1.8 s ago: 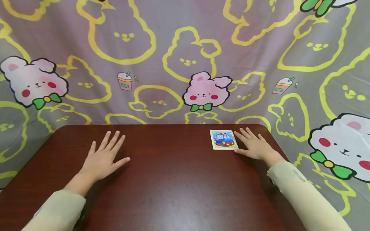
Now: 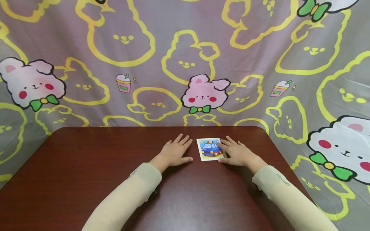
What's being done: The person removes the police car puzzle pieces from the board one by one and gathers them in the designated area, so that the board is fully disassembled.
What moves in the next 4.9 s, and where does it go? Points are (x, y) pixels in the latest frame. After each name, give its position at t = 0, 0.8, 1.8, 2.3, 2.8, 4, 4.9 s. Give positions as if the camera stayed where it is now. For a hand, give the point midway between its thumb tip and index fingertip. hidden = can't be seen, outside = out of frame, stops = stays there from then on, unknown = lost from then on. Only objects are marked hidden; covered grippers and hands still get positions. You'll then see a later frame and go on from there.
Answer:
white police car puzzle board: (210, 149) (202, 156) (186, 169) (177, 178) (169, 185) (166, 187) (166, 188)
left hand: (192, 150) (192, 157) (175, 170) (165, 179) (157, 187) (153, 188) (153, 188)
right hand: (217, 152) (208, 160) (195, 173) (187, 182) (180, 190) (163, 178) (158, 179)

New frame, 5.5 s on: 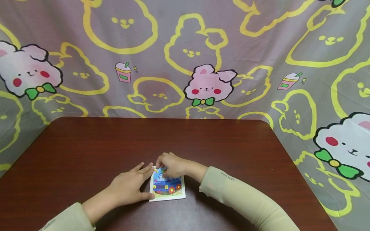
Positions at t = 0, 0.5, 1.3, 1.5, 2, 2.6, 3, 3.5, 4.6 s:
blue corner puzzle piece with rainbow: (158, 172) (158, 172) (158, 172) (157, 172) (157, 172) (165, 166) (178, 162) (195, 162) (199, 167)
right hand: (160, 174) (159, 173) (157, 173) (157, 175) (157, 171) (165, 165) (177, 161) (194, 160) (204, 162)

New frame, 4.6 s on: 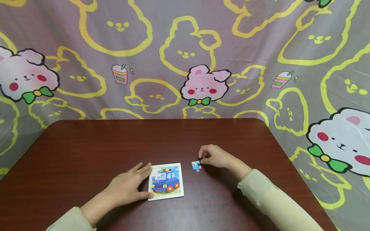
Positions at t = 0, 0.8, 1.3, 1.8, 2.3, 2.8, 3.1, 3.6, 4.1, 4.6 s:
right hand: (201, 161) (171, 165) (161, 174) (160, 176) (161, 176) (160, 172) (162, 173) (162, 169) (163, 170) (167, 166)

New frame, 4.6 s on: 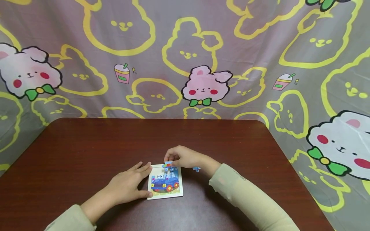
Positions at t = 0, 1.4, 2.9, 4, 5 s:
puzzle piece with siren lights: (169, 165) (196, 156) (209, 162) hidden hidden
right hand: (167, 165) (195, 157) (210, 161) (183, 164) (171, 174)

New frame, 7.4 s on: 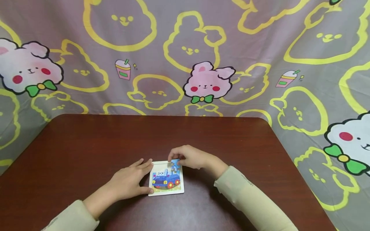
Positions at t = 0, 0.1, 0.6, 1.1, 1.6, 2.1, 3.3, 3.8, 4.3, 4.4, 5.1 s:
blue sky corner puzzle piece: (175, 164) (176, 163) (186, 160) (201, 158) (214, 156) (224, 157) (225, 162) stops
right hand: (172, 164) (173, 163) (183, 159) (199, 156) (211, 154) (221, 155) (227, 158) (214, 156) (184, 159) (179, 161) (162, 172)

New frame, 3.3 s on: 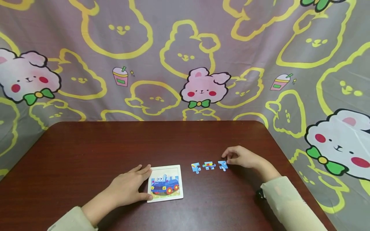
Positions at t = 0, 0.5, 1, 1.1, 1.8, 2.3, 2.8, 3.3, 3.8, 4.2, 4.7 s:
right hand: (225, 161) (212, 159) (182, 163) (178, 165) (161, 177) (161, 181) stops

